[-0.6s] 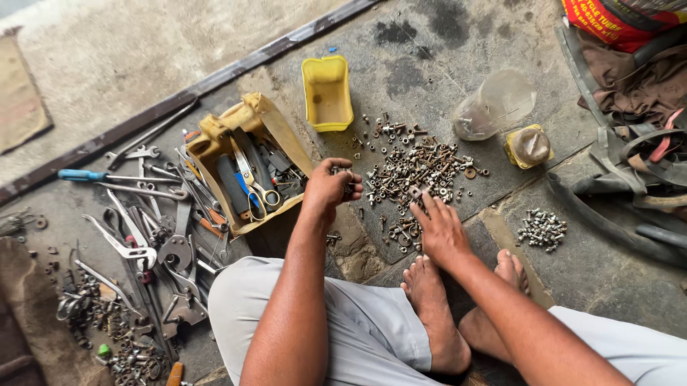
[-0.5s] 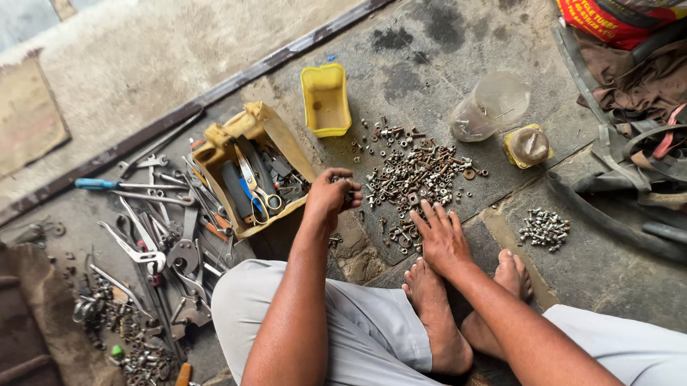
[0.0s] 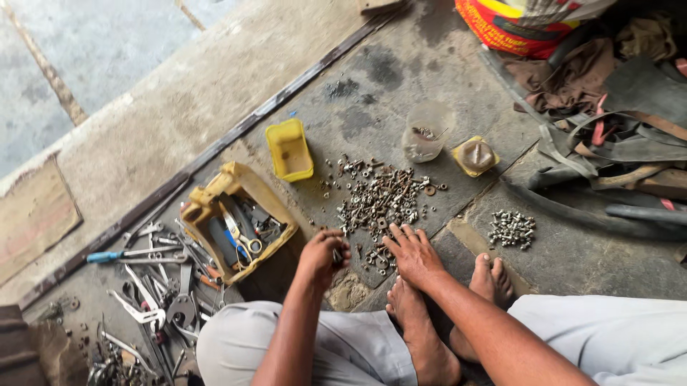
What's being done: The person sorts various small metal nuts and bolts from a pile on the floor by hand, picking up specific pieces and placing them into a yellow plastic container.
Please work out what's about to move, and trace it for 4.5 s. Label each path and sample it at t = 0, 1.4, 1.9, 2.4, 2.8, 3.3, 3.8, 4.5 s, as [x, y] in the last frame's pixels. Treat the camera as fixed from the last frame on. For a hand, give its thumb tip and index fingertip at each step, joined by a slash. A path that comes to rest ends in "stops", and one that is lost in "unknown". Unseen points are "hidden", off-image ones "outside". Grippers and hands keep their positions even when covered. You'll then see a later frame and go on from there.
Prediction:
handful of small metal nuts and bolts: [337, 255] [361, 251] [368, 257] [366, 258] [366, 261] [365, 259] [364, 253] [358, 240]
left hand: [339, 241]/[341, 233] [363, 241]/[364, 234] [369, 248]/[372, 241] [367, 248]/[371, 243] [369, 248]/[371, 246] [369, 248]/[371, 245] [369, 243]/[371, 241] [364, 226]/[366, 226]
right hand: [402, 256]/[386, 238] [395, 261]/[381, 241] [388, 271]/[377, 258] [389, 267]/[376, 249] [390, 265]/[379, 250] [423, 242]/[415, 226] [417, 222]/[417, 210] [391, 200]/[396, 196]

